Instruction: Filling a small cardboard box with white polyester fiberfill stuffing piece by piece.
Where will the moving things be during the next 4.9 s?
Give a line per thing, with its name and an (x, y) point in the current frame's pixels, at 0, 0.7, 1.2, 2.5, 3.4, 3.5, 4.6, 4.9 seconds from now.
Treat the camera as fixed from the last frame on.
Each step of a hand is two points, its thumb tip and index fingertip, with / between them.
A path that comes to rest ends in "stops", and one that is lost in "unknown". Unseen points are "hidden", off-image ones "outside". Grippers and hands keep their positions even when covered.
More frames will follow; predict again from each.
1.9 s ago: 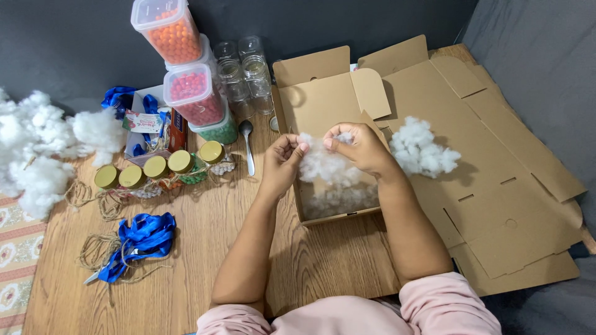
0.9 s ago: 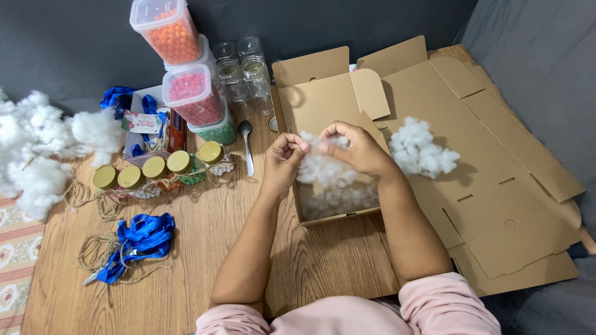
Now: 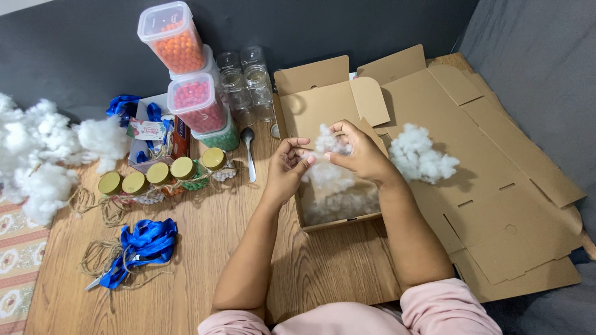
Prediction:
thin fluffed sheet of white fiberfill: (327, 165) (313, 166) (326, 174) (323, 185) (320, 187) (317, 185) (326, 188) (334, 191)
left hand: (315, 157)/(307, 140) (296, 147)/(293, 136) (316, 174)/(313, 164) (311, 198)/(310, 197) (314, 210)/(316, 199) (319, 220)/(321, 204) (329, 208)/(327, 179) (329, 213)/(329, 180)
right hand: (329, 154)/(328, 129) (330, 156)/(328, 131) (340, 154)/(335, 147) (326, 176)/(318, 160) (339, 199)/(330, 188) (341, 207)/(331, 199) (341, 211)/(338, 206) (351, 189)/(342, 185)

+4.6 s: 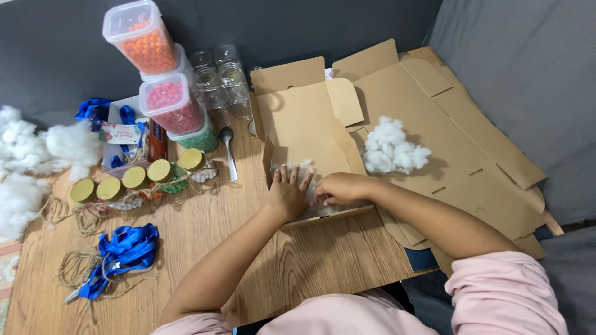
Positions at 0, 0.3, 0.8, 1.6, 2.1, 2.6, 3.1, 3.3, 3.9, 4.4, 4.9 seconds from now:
thin fluffed sheet of white fiberfill: (307, 184) (314, 187) (297, 190) (297, 190) (297, 190) (297, 190) hidden hidden hidden hidden hidden
large clump of white fiberfill: (393, 148) (393, 148) (386, 149) (353, 152) (396, 117) (385, 141) stops
small tuft of white fiberfill: hidden hidden hidden hidden (277, 150) (266, 155) (262, 164) (271, 169) (277, 160) (273, 152) (274, 159)
left hand: (312, 204)/(309, 176) (312, 209)/(311, 177) (318, 192)/(319, 168) (361, 179)/(326, 120) (283, 152)/(276, 141) (268, 150)/(263, 140) (239, 162)/(273, 151) (261, 168)/(276, 166) (274, 162)/(256, 144) (273, 163)/(249, 140) (277, 166)/(268, 157)
right hand: (323, 206)/(321, 202) (332, 184)/(323, 181) (405, 181)/(375, 145) (359, 173)/(348, 148) (399, 140)/(393, 118) (344, 152)/(334, 119) (262, 175)/(257, 144) (262, 174)/(259, 161) (288, 142)/(279, 133) (276, 166)/(272, 139) (277, 163)/(277, 149)

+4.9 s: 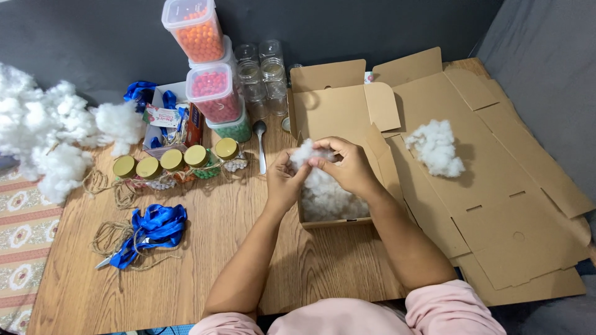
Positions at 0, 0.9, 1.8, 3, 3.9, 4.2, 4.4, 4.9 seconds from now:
small tuft of white fiberfill: (308, 154) (303, 150) (304, 155) (305, 158) (308, 159) (312, 153) (287, 159) (305, 157)
left hand: (309, 162)/(301, 152) (300, 156)/(286, 142) (321, 168)/(311, 153) (310, 161)/(304, 154) (310, 161)/(305, 147) (304, 160)/(304, 152) (289, 157)/(291, 150) (310, 159)/(305, 152)
right hand: (311, 159)/(313, 145) (317, 155)/(319, 127) (314, 152)/(314, 132) (323, 159)/(320, 142) (312, 160)/(314, 154) (332, 142)/(333, 142) (343, 129)/(344, 129) (316, 150)/(312, 140)

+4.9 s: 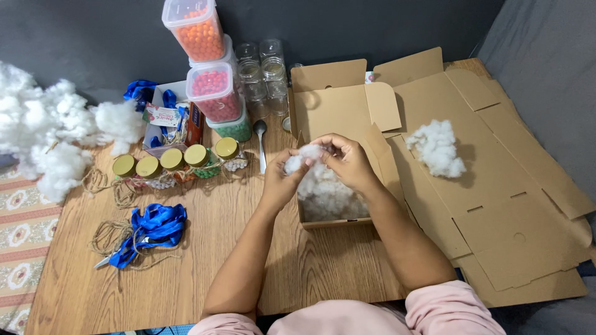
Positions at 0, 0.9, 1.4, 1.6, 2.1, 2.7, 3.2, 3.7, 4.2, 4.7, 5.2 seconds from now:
left hand: (311, 159)/(305, 152) (308, 158)/(302, 156) (309, 153)/(305, 152) (313, 157)/(307, 158) (330, 177)/(315, 155) (315, 163)/(305, 156) (325, 175)/(314, 156) (314, 160)/(309, 163) (316, 165)/(309, 167) (311, 158)/(303, 151) (321, 168)/(309, 154)
right hand: (317, 150)/(313, 140) (324, 146)/(323, 143) (314, 159)/(317, 132) (314, 158)/(311, 136) (319, 151)/(320, 133) (322, 167)/(322, 125) (319, 153)/(319, 145) (320, 151)/(321, 148) (314, 150)/(316, 150) (312, 168)/(314, 133) (314, 158)/(317, 132)

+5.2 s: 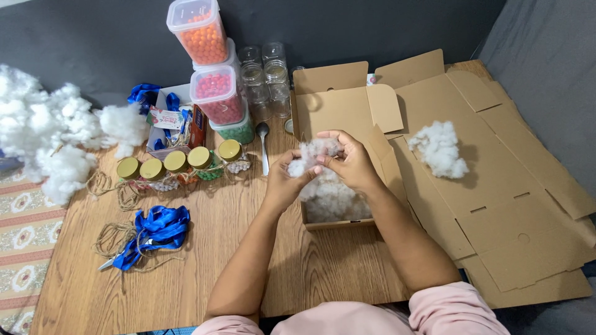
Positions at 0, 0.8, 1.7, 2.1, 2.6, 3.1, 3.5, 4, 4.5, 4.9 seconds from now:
small tuft of white fiberfill: (312, 155) (306, 155) (315, 165) (309, 163) (294, 168) (241, 155) (251, 156) (270, 157) (302, 155) (298, 155)
left hand: (323, 169)/(312, 155) (316, 164)/(304, 153) (330, 178)/(324, 171) (316, 161)/(310, 155) (316, 168)/(305, 151) (261, 145)/(243, 130) (269, 147)/(252, 132) (279, 149)/(266, 130) (301, 161)/(290, 139) (295, 162)/(288, 140)
right hand: (316, 159)/(319, 133) (323, 164)/(328, 125) (312, 166)/(315, 131) (316, 164)/(318, 128) (324, 162)/(325, 128) (370, 183)/(358, 177) (377, 192)/(363, 178) (377, 204)/(366, 199) (304, 176)/(303, 132) (305, 157)/(303, 144)

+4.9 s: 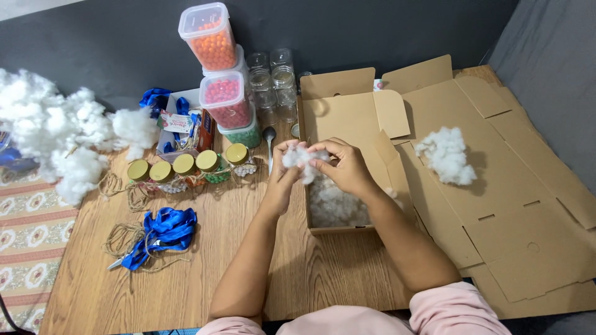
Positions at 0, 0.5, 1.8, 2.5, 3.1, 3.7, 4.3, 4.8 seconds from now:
left hand: (301, 166)/(294, 143) (308, 170)/(302, 160) (311, 167)/(308, 155) (316, 167)/(309, 155) (310, 168)/(307, 157) (322, 172)/(311, 155) (306, 160)/(303, 158) (303, 159)/(297, 158)
right hand: (310, 161)/(309, 148) (319, 164)/(315, 156) (322, 164)/(319, 147) (318, 167)/(316, 144) (334, 157)/(330, 135) (319, 159)/(317, 149) (314, 171)/(316, 146) (320, 170)/(315, 144)

